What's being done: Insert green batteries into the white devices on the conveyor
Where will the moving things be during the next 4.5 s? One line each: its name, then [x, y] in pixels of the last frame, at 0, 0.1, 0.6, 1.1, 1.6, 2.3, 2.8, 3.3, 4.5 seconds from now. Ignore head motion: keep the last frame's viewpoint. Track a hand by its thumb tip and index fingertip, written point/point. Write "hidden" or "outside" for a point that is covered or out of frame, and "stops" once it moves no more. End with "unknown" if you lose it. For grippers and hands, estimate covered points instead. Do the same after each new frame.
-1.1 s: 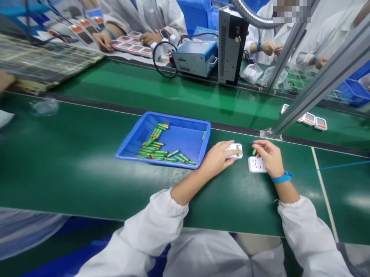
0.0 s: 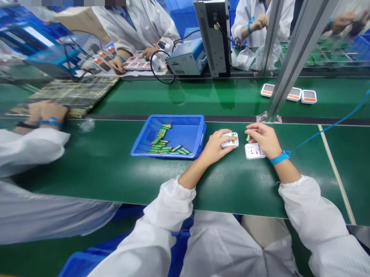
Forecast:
white device with orange-trimmed screen: [230, 140] [230, 140] [230, 142] [226, 139] [227, 140] [222, 135] [228, 139] [230, 140] [368, 146]
white device with orange-trimmed screen: [254, 151] [254, 151] [254, 151] [254, 151] [254, 151] [254, 151] [254, 151] [254, 151] [238, 139]
white device with orange-trimmed screen: hidden hidden hidden hidden hidden hidden outside outside [349, 95]
bunch of green batteries: [248, 138] [246, 137] [239, 142] [237, 139] [239, 139] [235, 136] [238, 142] [239, 139] hidden
left hand: [235, 146]/[237, 140] [235, 147]/[238, 140] [239, 153]/[235, 133] [237, 147]/[231, 130] [239, 150]/[235, 134] [235, 146]/[230, 131] [237, 153]/[233, 137] [237, 154]/[233, 139] [235, 149]/[240, 143]
right hand: [245, 131]/[246, 129] [245, 131]/[246, 130] [239, 140]/[236, 137] [239, 142]/[234, 139] [242, 137]/[243, 137] [238, 142]/[231, 130] [237, 136]/[233, 135] [233, 143]/[233, 138] [341, 102]/[353, 97]

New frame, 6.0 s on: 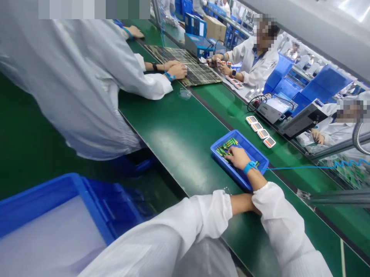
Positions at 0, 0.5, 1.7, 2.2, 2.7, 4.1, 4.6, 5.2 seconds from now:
white device with orange-trimmed screen: [274, 211] [271, 206] [278, 201] [278, 201] [279, 207] outside [353, 272] [353, 272]
white device with orange-trimmed screen: hidden hidden [294, 221] [294, 221] [294, 221] [286, 215] [283, 208] [278, 200]
bunch of green batteries: [227, 154] [257, 167] [285, 205] [283, 204] [282, 210] hidden hidden hidden
bunch of green batteries: hidden hidden hidden hidden hidden hidden [239, 152] [287, 186]
right hand: [225, 157]/[227, 156] [253, 167]/[248, 162] [290, 209]/[285, 205] [286, 209]/[281, 205] [287, 207]/[282, 207] outside/[345, 271] [238, 156]/[236, 153] [283, 188]/[281, 186]

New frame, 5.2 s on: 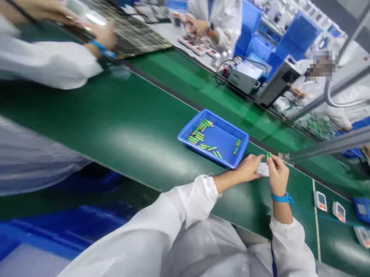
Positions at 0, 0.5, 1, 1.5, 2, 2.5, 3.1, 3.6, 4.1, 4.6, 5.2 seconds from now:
white device with orange-trimmed screen: [263, 169] [262, 170] [262, 170] [262, 170] [261, 169] [264, 176] [264, 176] [264, 177] [277, 184] [316, 197] [325, 202]
bunch of green batteries: [269, 155] [269, 172] [269, 167] [269, 171] [266, 172] [275, 173] [268, 177] [266, 179] hidden hidden hidden
left hand: [261, 176]/[266, 159] [259, 177]/[264, 158] [258, 177]/[263, 159] [259, 177]/[263, 159] [258, 176]/[262, 159] [257, 181]/[265, 167] [257, 182]/[263, 167] [256, 184]/[263, 170] [265, 183]/[275, 177] [241, 187]/[247, 180] [238, 190]/[241, 182]
right hand: [265, 159]/[263, 157] [270, 174]/[267, 171] [270, 168]/[266, 168] [271, 172]/[267, 171] [267, 179]/[262, 173] [277, 176]/[274, 172] [272, 176]/[267, 173] [267, 182]/[269, 170] [275, 185]/[272, 175] [306, 201]/[307, 192] [263, 184]/[263, 173]

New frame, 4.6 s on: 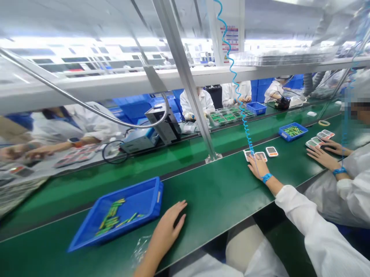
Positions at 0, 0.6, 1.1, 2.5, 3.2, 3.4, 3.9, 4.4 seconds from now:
white device with orange-trimmed screen: [249, 155] [256, 152] stops
left hand: [182, 215]/[187, 204] [181, 221]/[184, 211] [183, 221]/[185, 209] [183, 220]/[187, 209] [181, 223]/[185, 211] stops
right hand: [249, 164]/[246, 157] [204, 190]/[199, 184] [200, 193]/[194, 189] outside outside/[278, 273] outside/[281, 264] unknown

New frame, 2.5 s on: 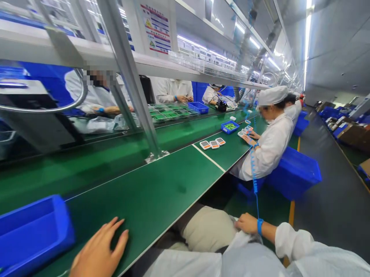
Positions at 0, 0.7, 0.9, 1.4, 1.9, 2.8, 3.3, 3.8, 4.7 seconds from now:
black smartphone: hidden hidden hidden hidden [250, 224] [252, 223] [251, 224] [238, 222] hidden
right hand: [235, 226]/[240, 233] [235, 229]/[231, 224] [237, 231]/[232, 218] unknown

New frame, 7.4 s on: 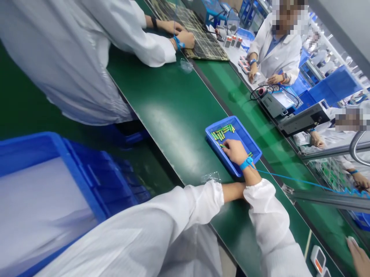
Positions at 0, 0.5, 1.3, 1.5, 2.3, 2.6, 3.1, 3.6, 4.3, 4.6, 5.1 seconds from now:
white device with orange-trimmed screen: hidden hidden [272, 191] [272, 191] [273, 192] [273, 192] [274, 198] [275, 198] [276, 204] [276, 203] [273, 201]
bunch of green batteries: [223, 146] [275, 181] [268, 194] [268, 194] [269, 196] [265, 194] [273, 196] [267, 198] [266, 201] [271, 202] [265, 199]
right hand: [224, 149]/[223, 148] [277, 181]/[275, 178] [267, 197]/[265, 194] [268, 198]/[266, 194] [269, 200]/[268, 194] [263, 200]/[261, 192] [272, 199]/[272, 191] [267, 201]/[263, 195] [264, 202]/[267, 196] [271, 204]/[270, 199] [266, 202]/[264, 194]

